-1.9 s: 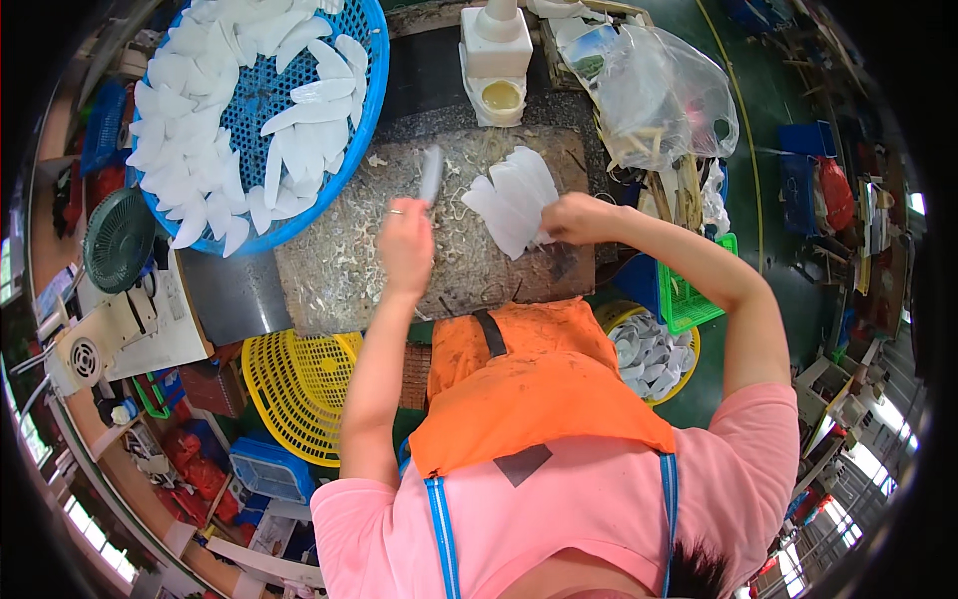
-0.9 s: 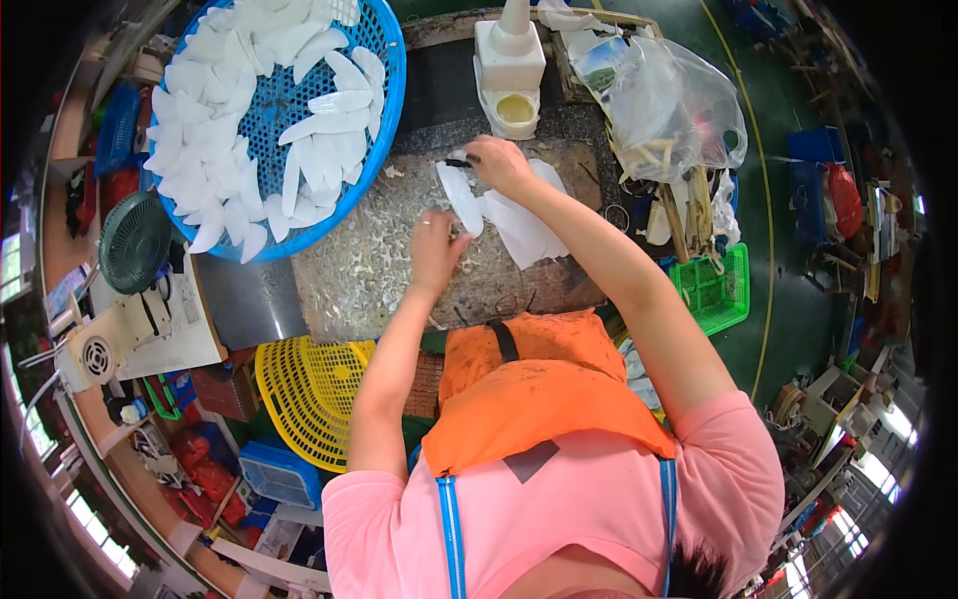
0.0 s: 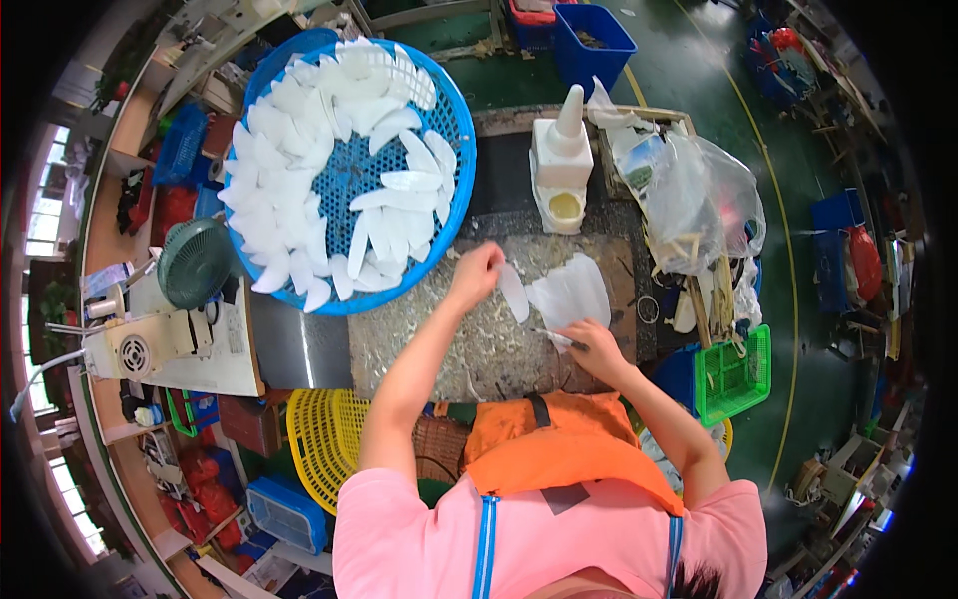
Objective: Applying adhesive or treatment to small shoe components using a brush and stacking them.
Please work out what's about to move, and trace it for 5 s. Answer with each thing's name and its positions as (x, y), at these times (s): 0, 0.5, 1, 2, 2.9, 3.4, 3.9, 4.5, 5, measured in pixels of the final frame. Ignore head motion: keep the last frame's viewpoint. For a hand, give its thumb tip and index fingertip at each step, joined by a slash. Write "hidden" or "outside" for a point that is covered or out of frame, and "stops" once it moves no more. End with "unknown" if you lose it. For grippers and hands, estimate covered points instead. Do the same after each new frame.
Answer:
small glue brush: (563, 340) (572, 344) (532, 282) (572, 310) (565, 310) (597, 340) (572, 313) (573, 199) (574, 205)
white curved shoe piece: (512, 291) (418, 108) (433, 118) stops
white curved shoe piece: hidden hidden (540, 313) (535, 315) (526, 280) (495, 253) (488, 258) (511, 237) (496, 247)
left hand: (496, 269)/(499, 262) (437, 94)/(430, 107) (501, 267)/(502, 258) (520, 295)/(515, 292) (524, 326)/(527, 318) (498, 287)/(479, 257) (467, 281)/(451, 268) (492, 263)/(475, 255) (471, 277)/(470, 274)
right hand: (570, 350)/(557, 334) (573, 352)/(567, 337) (544, 284)/(533, 276) (572, 316)/(577, 310) (574, 314)/(572, 304) (600, 344)/(601, 332) (579, 320)/(578, 309) (579, 206)/(577, 194) (578, 214)/(574, 200)

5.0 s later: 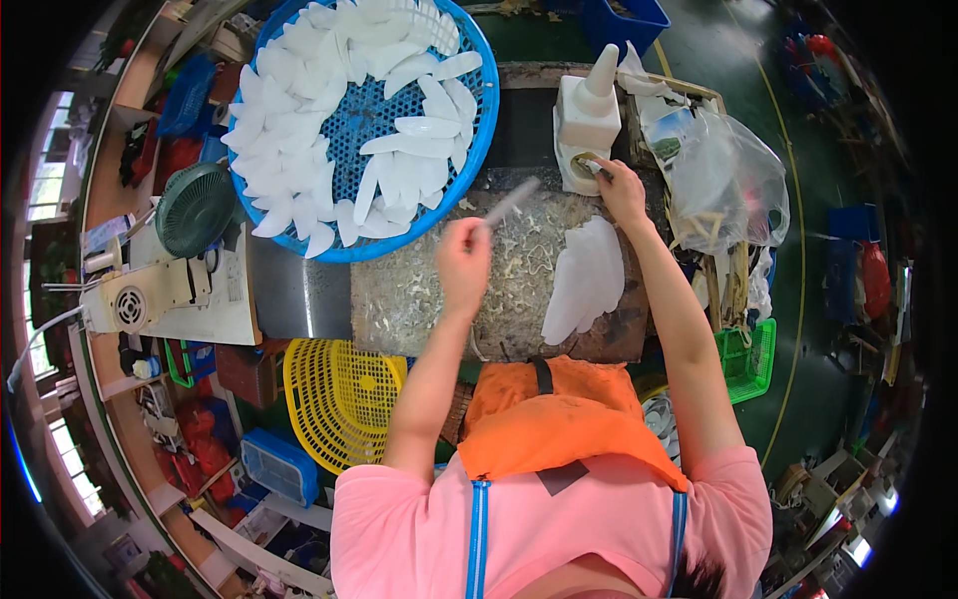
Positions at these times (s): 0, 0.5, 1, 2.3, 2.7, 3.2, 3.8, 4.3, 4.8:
small glue brush: (594, 166) (589, 167) (593, 172) (522, 263) (510, 244) (490, 257) (521, 338) (529, 286) (517, 315)
white curved shoe piece: (510, 201) (384, 215) stops
white curved shoe piece: hidden hidden hidden (501, 246) (481, 251) (494, 284) (496, 306) (412, 218) (371, 231)
left hand: (481, 229)/(480, 226) (402, 218)/(370, 203) (580, 314)/(588, 281) (486, 251)/(479, 237) (455, 241)/(454, 234) (510, 321)/(509, 318) (487, 270)/(478, 264) (374, 206)/(372, 203) (344, 155)/(333, 153)
right hand: (598, 176)/(594, 162) (596, 178)/(593, 161) (598, 183)/(593, 165) (544, 273)/(529, 270) (522, 262)/(515, 252) (508, 272)/(491, 267) (542, 347)/(530, 344) (535, 285)/(536, 282) (537, 322)/(520, 318)

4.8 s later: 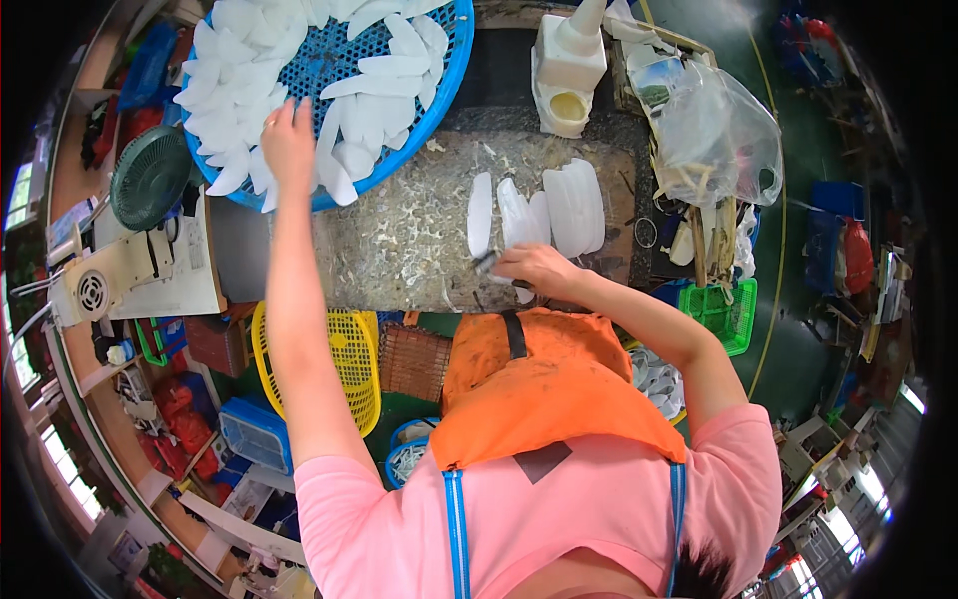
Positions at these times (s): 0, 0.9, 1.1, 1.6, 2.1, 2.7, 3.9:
small glue brush: (493, 265) (584, 137) (504, 161) (535, 230) (514, 212) (567, 110) (538, 228)
white curved shoe piece: (479, 214) (486, 157) (490, 185) (490, 183) (400, 133) (388, 141) (388, 141)
white curved shoe piece: hidden (515, 220) (515, 220) (515, 220) (515, 220) (496, 228) (479, 236)
left hand: (305, 102)/(293, 101) (480, 199)/(482, 192) (489, 232)/(490, 228) (486, 229)/(484, 218) (449, 169)/(447, 144) (492, 188)/(497, 176) (488, 182)/(488, 175)
right hand: (514, 272)/(496, 268) (585, 139)/(581, 139) (516, 176)/(520, 174) (543, 234)/(541, 228) (536, 230)/(518, 223) (581, 121)/(568, 101) (547, 224)/(550, 224)

